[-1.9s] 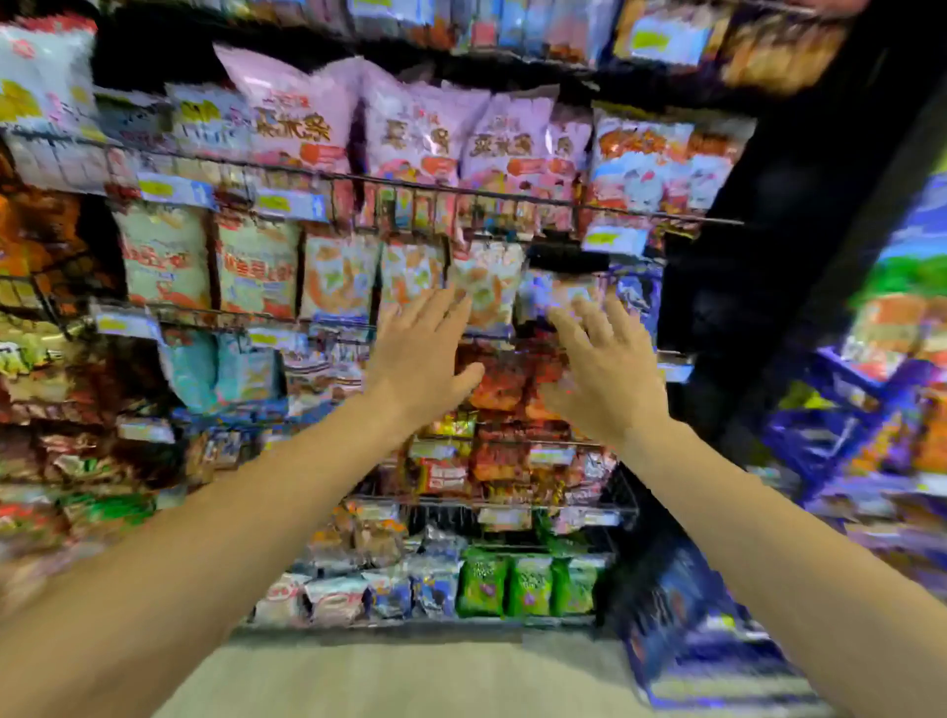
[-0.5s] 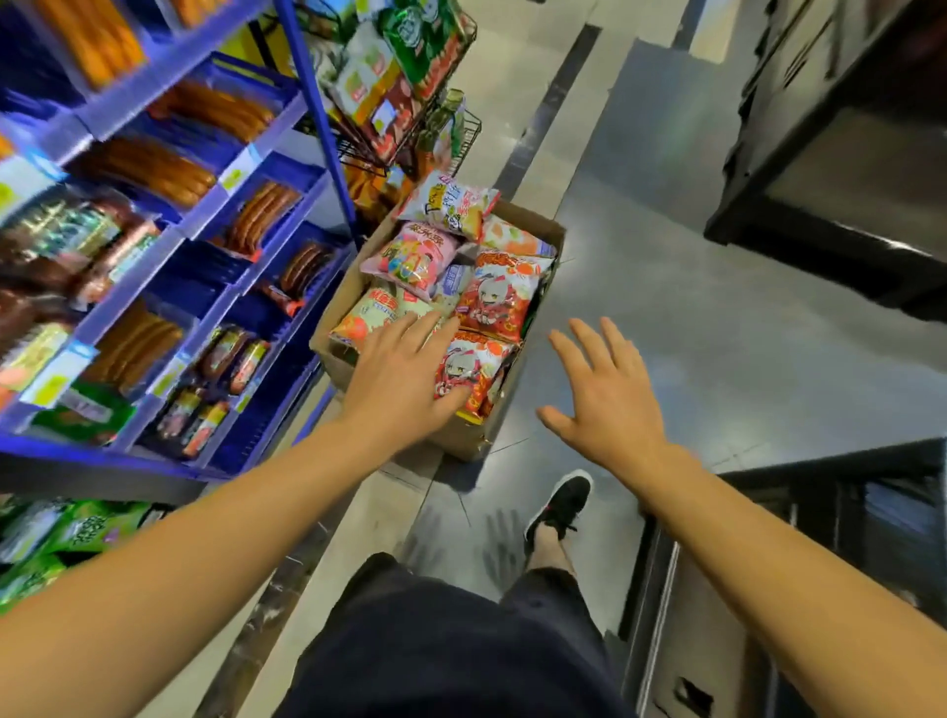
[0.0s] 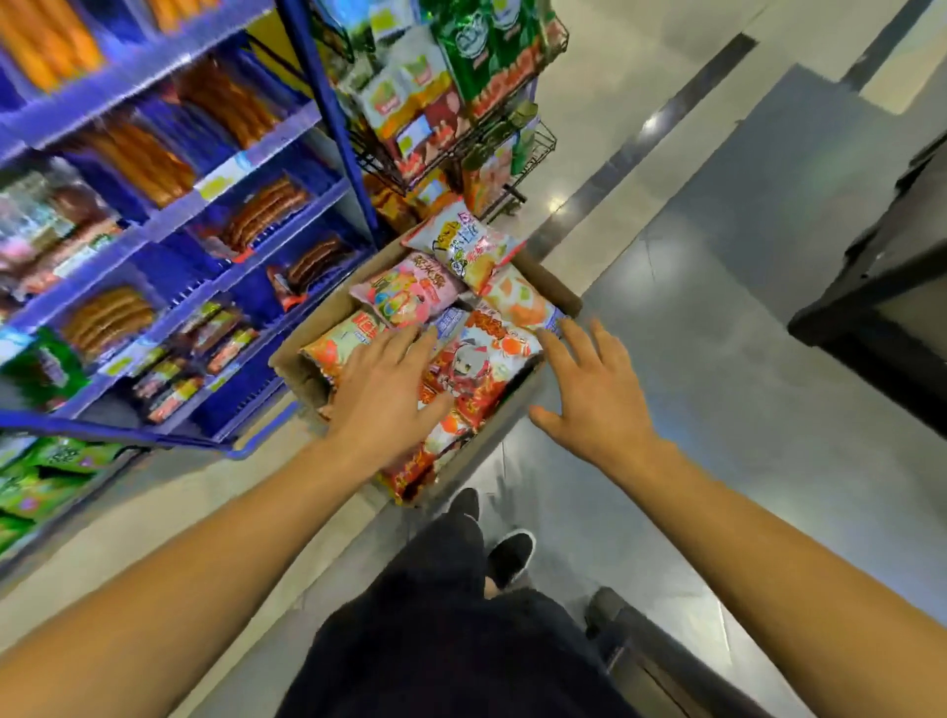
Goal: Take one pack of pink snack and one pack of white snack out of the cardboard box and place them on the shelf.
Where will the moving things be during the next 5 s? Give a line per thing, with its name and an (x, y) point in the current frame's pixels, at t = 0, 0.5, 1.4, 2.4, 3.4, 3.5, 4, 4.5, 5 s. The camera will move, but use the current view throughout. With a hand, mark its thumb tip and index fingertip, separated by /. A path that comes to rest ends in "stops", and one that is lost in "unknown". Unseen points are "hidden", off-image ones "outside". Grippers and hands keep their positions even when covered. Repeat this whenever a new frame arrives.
white Powers snack bag with red trim: (463, 243) (463, 243) (461, 242) (450, 247) (471, 236) (469, 231) (427, 268) (227, 485) outside
pink corn stick snack bag: (405, 290) (405, 290) (405, 290) (405, 290) (405, 292) (390, 287) (341, 367) outside outside
left hand: (450, 392)/(425, 337) (468, 275)/(437, 242) (470, 259)/(437, 255) (440, 253)/(426, 249) (407, 293)/(379, 292) (394, 288)/(364, 295) (369, 368)/(323, 398) outside outside
right hand: (527, 410)/(544, 327) (528, 259)/(528, 205) (486, 248)/(478, 233) (460, 245)/(462, 246) (472, 252)/(481, 234) (470, 248)/(479, 230) (450, 285)/(442, 258) (270, 501)/(224, 453) outside

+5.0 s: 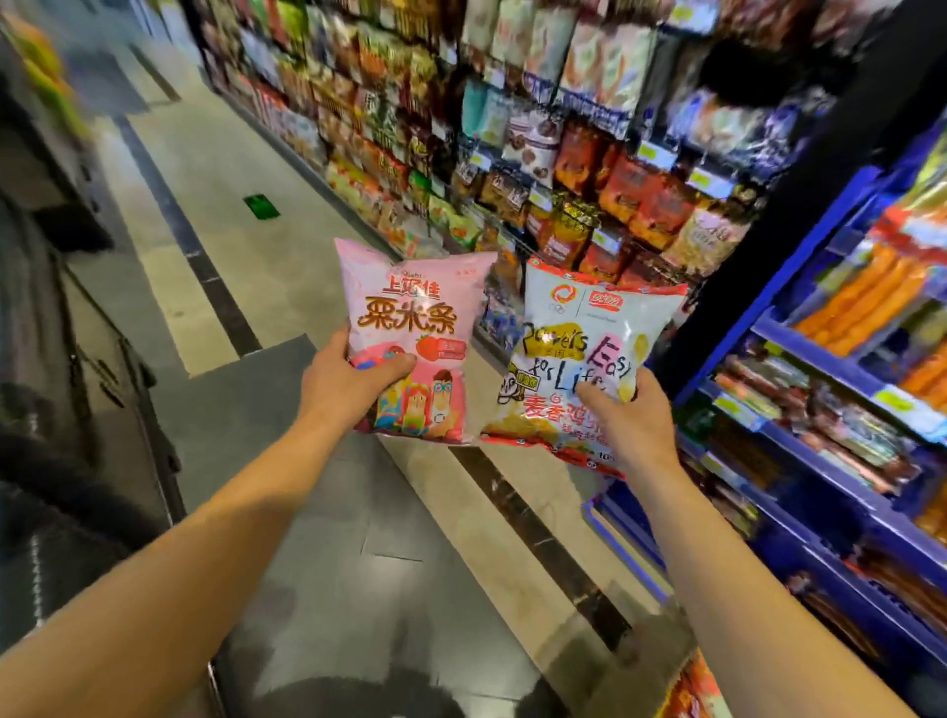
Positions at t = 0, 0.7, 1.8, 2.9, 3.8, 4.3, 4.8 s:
white Powers snack bag with red trim: (577, 366) (466, 157) (464, 17) outside outside outside outside
pink corn stick snack bag: (410, 343) (360, 147) outside outside outside outside outside
left hand: (411, 355)/(380, 337) (353, 133)/(339, 125) outside outside outside outside outside
right hand: (578, 383)/(601, 366) (458, 144)/(479, 133) (437, 1)/outside outside outside outside outside

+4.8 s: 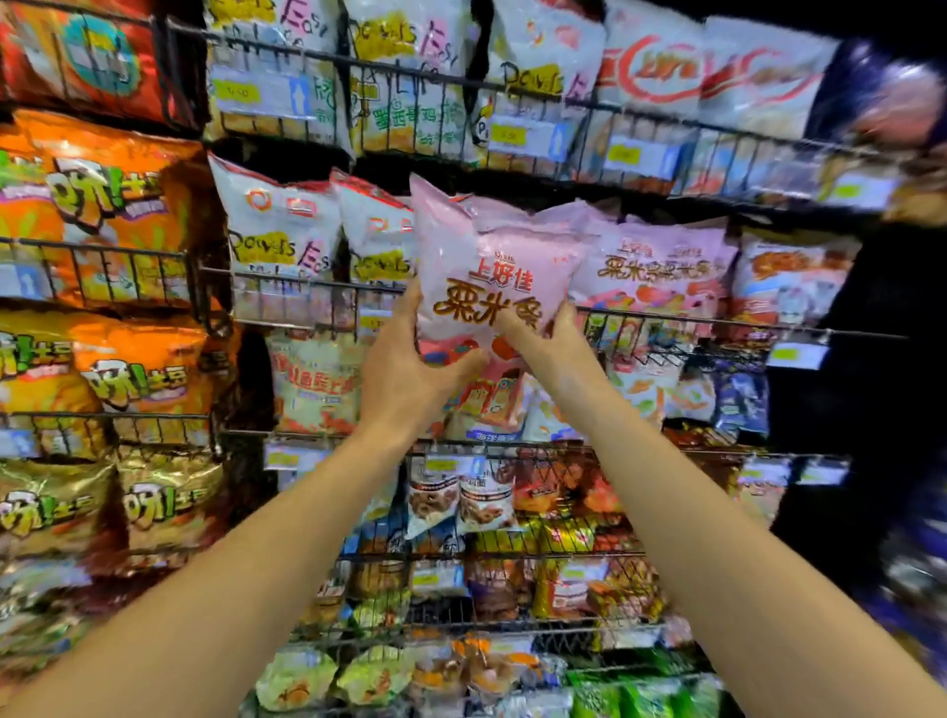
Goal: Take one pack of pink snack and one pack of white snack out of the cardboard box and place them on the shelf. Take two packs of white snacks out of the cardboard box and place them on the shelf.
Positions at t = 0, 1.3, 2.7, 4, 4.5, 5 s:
pink corn stick snack bag: (491, 284) (772, 242) (710, 291) (775, 289) hidden hidden
left hand: (489, 348)/(438, 283) (645, 351)/(642, 306) (648, 313)/(636, 272) (806, 376)/(777, 326) outside outside
right hand: (492, 306)/(539, 287) (760, 260)/(800, 237) (698, 294)/(711, 248) (821, 403)/(830, 353) outside outside

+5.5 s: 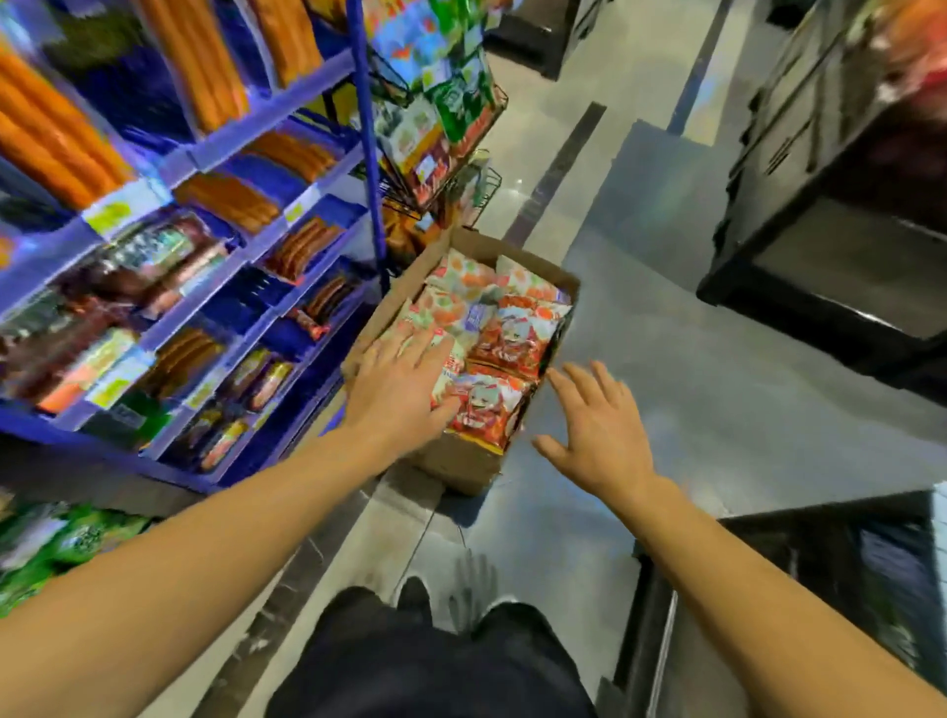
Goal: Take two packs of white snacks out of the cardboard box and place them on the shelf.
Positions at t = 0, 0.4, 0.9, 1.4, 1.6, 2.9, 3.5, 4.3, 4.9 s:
white and orange cartoon crab snack bag: (518, 335) (518, 335) (518, 335) (521, 329) (525, 329) (119, 442) hidden hidden hidden
white and orange cartoon crab snack bag: (484, 406) (484, 406) (484, 406) (485, 405) (488, 399) outside hidden hidden hidden
left hand: (459, 393)/(444, 336) (498, 346)/(474, 321) (480, 374)/(458, 356) (486, 387)/(467, 390) (489, 383)/(478, 385) outside unknown
right hand: (529, 430)/(554, 361) (545, 369)/(559, 327) (537, 345)/(554, 344) (514, 321)/(532, 344) (521, 328)/(531, 333) (165, 483)/(128, 405) unknown

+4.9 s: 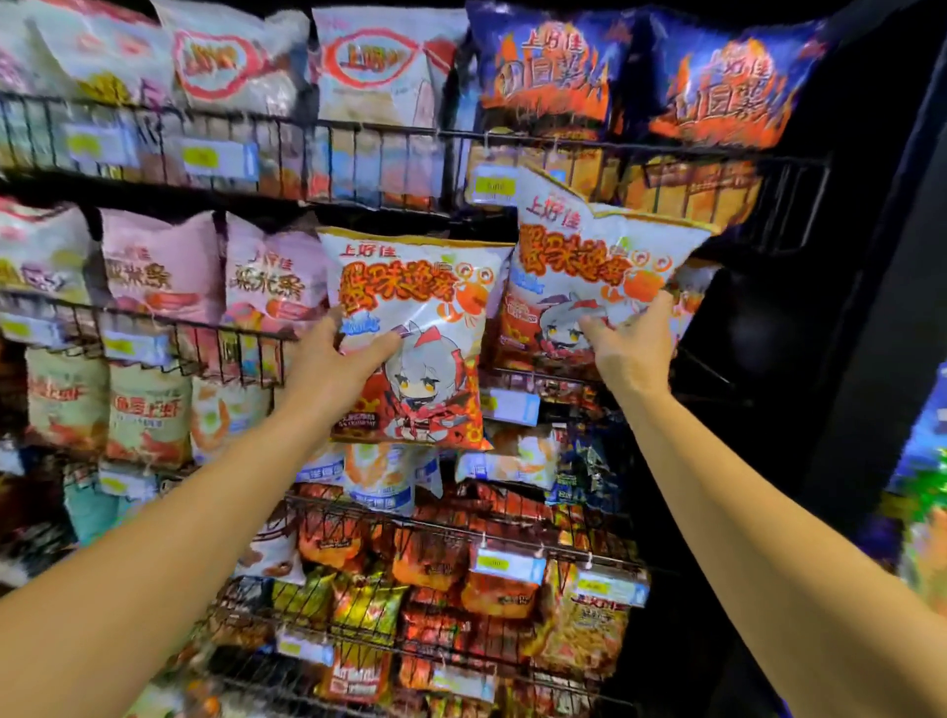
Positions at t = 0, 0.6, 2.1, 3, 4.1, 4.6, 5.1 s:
white and orange cartoon crab snack bag: (589, 281) (541, 327) stops
white and orange cartoon crab snack bag: (410, 338) (414, 338) (687, 310) (661, 340) (644, 328) (647, 333) (656, 332)
left hand: (402, 323)/(353, 302) (403, 324)/(368, 305) (583, 355)/(570, 314) (578, 350)/(567, 311) (576, 354)/(566, 313) (573, 354)/(565, 315) (589, 366)/(576, 321)
right hand: (588, 309)/(642, 291) (534, 341)/(554, 273) (691, 315)/(746, 279) (685, 333)/(745, 304) (651, 378)/(645, 287) (629, 386)/(632, 291) (642, 416)/(651, 342)

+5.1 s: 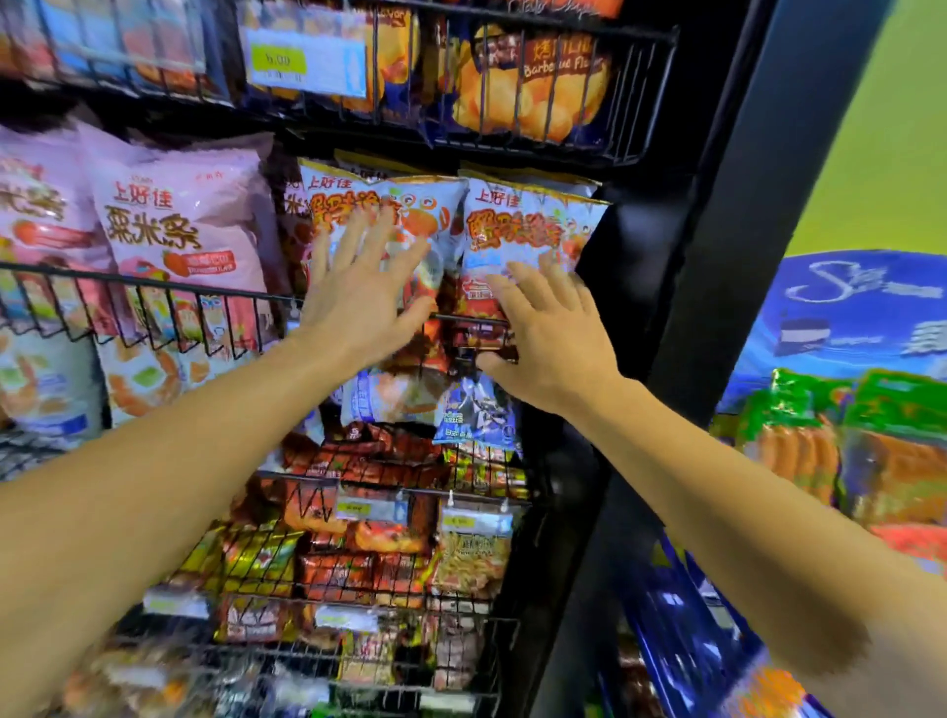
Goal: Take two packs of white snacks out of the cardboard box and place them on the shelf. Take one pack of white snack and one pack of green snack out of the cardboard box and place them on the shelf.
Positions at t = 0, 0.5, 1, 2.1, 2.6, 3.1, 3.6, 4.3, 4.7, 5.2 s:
left hand: (424, 297)/(416, 244) (546, 617)/(521, 490) unknown
right hand: (478, 351)/(490, 266) (608, 625)/(635, 488) outside unknown

